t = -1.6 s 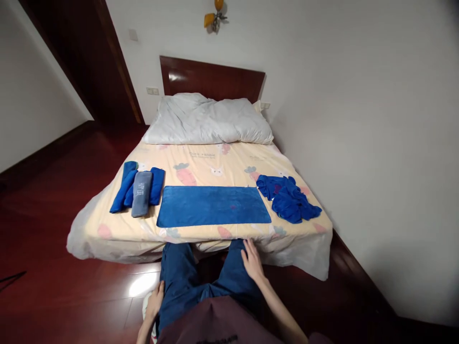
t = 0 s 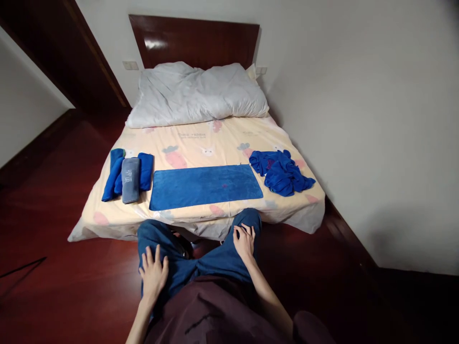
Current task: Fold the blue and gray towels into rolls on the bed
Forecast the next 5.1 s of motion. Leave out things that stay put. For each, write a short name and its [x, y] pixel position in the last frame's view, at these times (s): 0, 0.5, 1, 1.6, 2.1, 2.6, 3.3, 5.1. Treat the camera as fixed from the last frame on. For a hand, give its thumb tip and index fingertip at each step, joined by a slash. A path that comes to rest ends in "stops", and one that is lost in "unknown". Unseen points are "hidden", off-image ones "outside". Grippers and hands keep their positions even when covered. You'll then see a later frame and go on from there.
blue towel: [205, 186] [205, 186] [205, 186] [204, 184] [206, 184] [206, 186] [207, 179] [195, 157]
left hand: [164, 256]/[158, 247] [181, 244]/[182, 242] [191, 209]/[194, 208] [206, 168]/[208, 166] [207, 166]/[206, 165] [206, 165]/[208, 165] [200, 149]/[201, 150] [164, 132]/[158, 131]
right hand: [236, 230]/[233, 227] [207, 207]/[208, 207] [208, 199]/[208, 202] [210, 200]/[208, 201] [209, 200]/[207, 200] [210, 200]/[207, 203] [218, 198]/[215, 209] unknown

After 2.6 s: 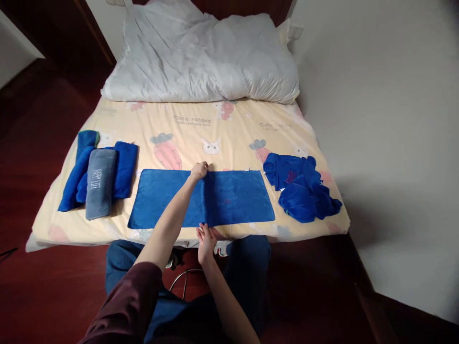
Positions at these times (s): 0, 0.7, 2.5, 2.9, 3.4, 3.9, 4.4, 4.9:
blue towel: [203, 198] [204, 207] [184, 199] [192, 180] [196, 193] [196, 209] [198, 206] [200, 206]
left hand: [206, 168]/[208, 167] [199, 156]/[200, 156] [111, 152]/[106, 138] [152, 203]/[152, 194] [164, 220]/[164, 215] [160, 241]/[160, 234] [172, 192]/[169, 190] [173, 170]/[174, 170]
right hand: [206, 223]/[202, 225] [219, 248]/[213, 257] unknown

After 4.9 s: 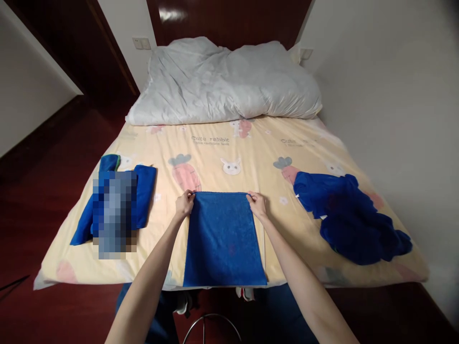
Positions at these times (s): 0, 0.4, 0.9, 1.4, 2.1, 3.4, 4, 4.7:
blue towel: [224, 238] [223, 236] [223, 228] [222, 227] [222, 227] [225, 238] stops
left hand: [193, 194]/[194, 194] [197, 191]/[196, 189] [196, 186]/[198, 181] [208, 196]/[203, 184] [211, 240]/[209, 223] [177, 296]/[184, 282] [186, 275]/[198, 262] [181, 283]/[194, 272]
right hand: [247, 195]/[246, 197] [247, 193]/[247, 194] [247, 186]/[247, 183] [234, 195]/[238, 185] [233, 235]/[238, 219] [267, 287]/[263, 274] [253, 280]/[247, 265] [264, 280]/[252, 269]

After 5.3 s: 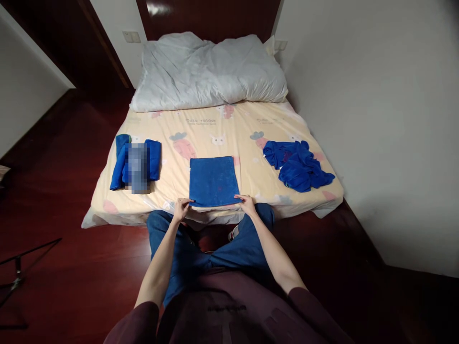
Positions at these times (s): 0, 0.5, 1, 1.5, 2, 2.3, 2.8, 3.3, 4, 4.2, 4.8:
left hand: [190, 203]/[193, 202] [189, 202]/[189, 202] [187, 199]/[189, 200] [188, 197]/[189, 198] [188, 197]/[187, 196] [188, 197]/[186, 196] [190, 202]/[190, 196] [193, 205]/[196, 194] [191, 203]/[196, 195] [190, 210]/[196, 202] [185, 205]/[190, 203]
right hand: [238, 201]/[234, 197] [235, 199]/[242, 205] [236, 196]/[240, 203] [236, 195]/[239, 201] [235, 195]/[237, 199] [235, 195]/[238, 198] [237, 199]/[238, 192] [227, 203]/[228, 193] [231, 202]/[225, 193] [233, 208]/[226, 198] [241, 205]/[233, 200]

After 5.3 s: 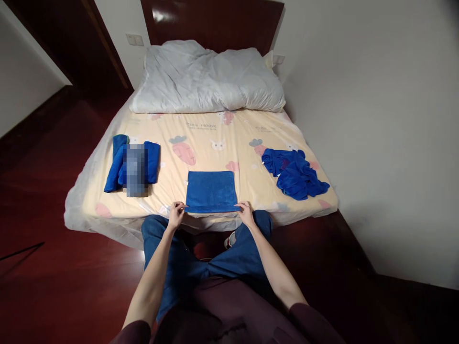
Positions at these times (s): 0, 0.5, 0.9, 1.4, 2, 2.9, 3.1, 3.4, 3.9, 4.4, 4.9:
left hand: [185, 208]/[188, 208] [186, 206]/[185, 209] [186, 206]/[185, 211] [186, 207]/[185, 212] [187, 205]/[185, 210] [196, 211]/[202, 199] [195, 206]/[202, 197] [194, 205]/[202, 198] [186, 216]/[196, 205] [186, 212]/[191, 205] [188, 206]/[188, 203]
right hand: [238, 210]/[234, 206] [237, 204]/[237, 209] [237, 204]/[238, 210] [237, 204]/[238, 210] [234, 202]/[238, 209] [225, 210]/[222, 201] [228, 207]/[221, 199] [229, 204]/[221, 197] [236, 212]/[228, 203] [235, 210]/[231, 203] [232, 205]/[234, 208]

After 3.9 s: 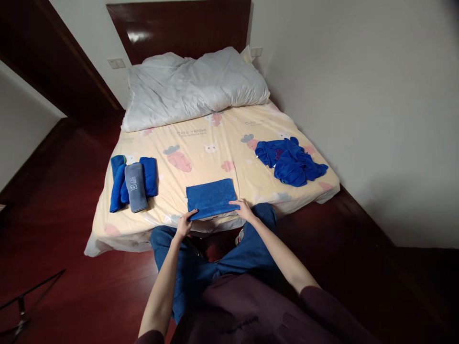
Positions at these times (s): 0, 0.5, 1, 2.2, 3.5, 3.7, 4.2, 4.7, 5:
left hand: [190, 222]/[198, 210] [190, 218]/[194, 211] [190, 213]/[190, 210] [186, 209]/[183, 206] [195, 212]/[202, 203] [193, 219]/[202, 210] [192, 212]/[191, 208] [190, 206]/[189, 206] [190, 206]/[189, 206]
right hand: [238, 210]/[228, 203] [237, 209]/[231, 202] [233, 204]/[236, 206] [235, 199]/[239, 200] [234, 203]/[225, 197] [237, 208]/[227, 203] [234, 202]/[233, 200] [232, 196]/[234, 199] [232, 196]/[234, 199]

